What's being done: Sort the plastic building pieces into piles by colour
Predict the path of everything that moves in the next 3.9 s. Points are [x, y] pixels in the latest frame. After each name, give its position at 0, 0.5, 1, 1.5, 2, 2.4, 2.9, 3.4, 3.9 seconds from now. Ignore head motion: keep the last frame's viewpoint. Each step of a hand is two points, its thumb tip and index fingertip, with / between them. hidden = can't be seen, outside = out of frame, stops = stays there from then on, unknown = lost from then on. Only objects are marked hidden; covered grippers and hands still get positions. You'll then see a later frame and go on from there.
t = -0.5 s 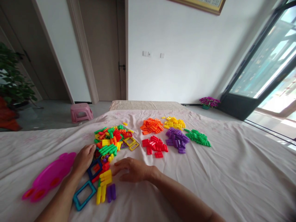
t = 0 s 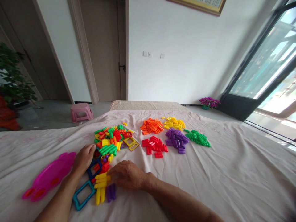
wide yellow building piece: [102, 179] [124, 154] [139, 137] hidden hidden hidden hidden hidden hidden
purple building piece: [111, 193] [111, 193] [111, 193] [111, 193] [111, 193] [111, 190] [126, 165] hidden hidden
right hand: [116, 182]/[107, 176] [103, 193]/[99, 183] [139, 139]/[139, 138] [168, 124]/[170, 121] [126, 157]/[122, 155] [106, 204]/[103, 185] [124, 171]/[122, 165] [165, 134]/[164, 132] [148, 138]/[144, 138]

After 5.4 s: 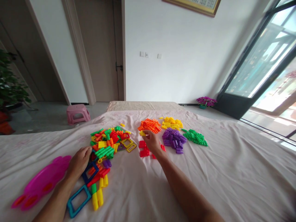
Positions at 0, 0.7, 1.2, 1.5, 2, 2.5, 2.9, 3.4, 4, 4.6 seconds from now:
yellow two-tube building piece: [104, 181] [104, 181] [112, 173] [117, 169] [124, 162] [122, 165] [123, 165] [126, 157] [127, 156] [148, 136]
yellow building piece with green tip: [97, 197] [97, 197] [96, 196] [105, 186] [122, 173] [125, 176] stops
right hand: [145, 136]/[143, 132] [141, 140]/[136, 138] [100, 216]/[90, 208] [105, 203]/[101, 200] [121, 166]/[121, 161] [124, 169]/[119, 160] [124, 171]/[120, 167] [124, 160]/[127, 161] [124, 159]/[127, 159] [148, 134]/[149, 136]

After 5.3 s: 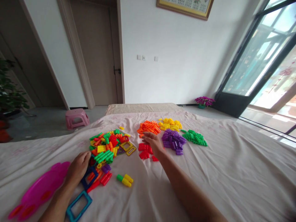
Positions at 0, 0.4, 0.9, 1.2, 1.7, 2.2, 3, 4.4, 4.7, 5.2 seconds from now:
green building piece: [104, 157] [104, 157] [104, 157] [104, 157] [105, 158] [107, 158] [108, 161] [108, 161] [110, 158] [114, 154]
left hand: [89, 153]/[91, 154] [89, 153]/[92, 154] [89, 153]/[92, 153] [90, 153]/[92, 153] [90, 153]/[92, 152] [90, 153]/[93, 151] [100, 157]/[100, 156] [98, 154]/[101, 156] [98, 154]/[101, 156] [100, 155]/[101, 157]
right hand: [144, 138]/[143, 134] [128, 159]/[123, 147] [126, 158]/[124, 156] [117, 168]/[111, 154] [107, 169]/[107, 156] [111, 164]/[110, 159] [114, 159]/[112, 158] [114, 159]/[113, 159] [116, 156]/[114, 156] [119, 152]/[117, 152]

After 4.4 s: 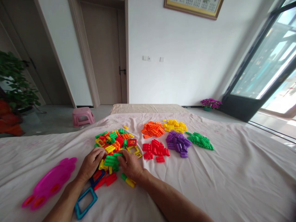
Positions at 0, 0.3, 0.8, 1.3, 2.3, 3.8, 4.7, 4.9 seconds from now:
green building piece: [113, 160] [115, 157] [118, 153] [116, 157] [116, 156] [123, 152] [128, 145] [142, 136]
right hand: [119, 158]/[118, 158] [121, 155]/[119, 155] [124, 151]/[122, 151] [120, 156]/[119, 155] [118, 158]/[118, 157] [126, 153]/[124, 152] [129, 147]/[128, 145] [142, 136]/[141, 137]

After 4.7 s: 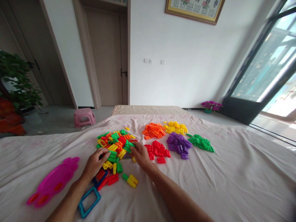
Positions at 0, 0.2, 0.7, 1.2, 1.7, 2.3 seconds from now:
green building piece: [129, 146] [143, 137] [151, 133] [193, 135] hidden hidden
green building piece: [112, 157] [112, 157] [112, 157] [112, 157] [112, 157] [118, 154]
right hand: [131, 147]/[130, 145] [144, 137]/[142, 138] [152, 134]/[151, 134] [197, 133]/[196, 133] [162, 137]/[158, 135] [122, 153]/[121, 152]

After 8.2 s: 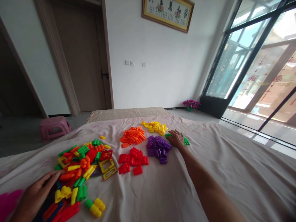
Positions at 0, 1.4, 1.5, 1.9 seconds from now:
left hand: [57, 173]/[61, 173] [31, 202]/[43, 191] [29, 203]/[42, 191] [25, 202]/[39, 191]
right hand: [169, 136]/[169, 132] [123, 165]/[119, 159] [116, 165]/[111, 159] [106, 155]/[106, 155]

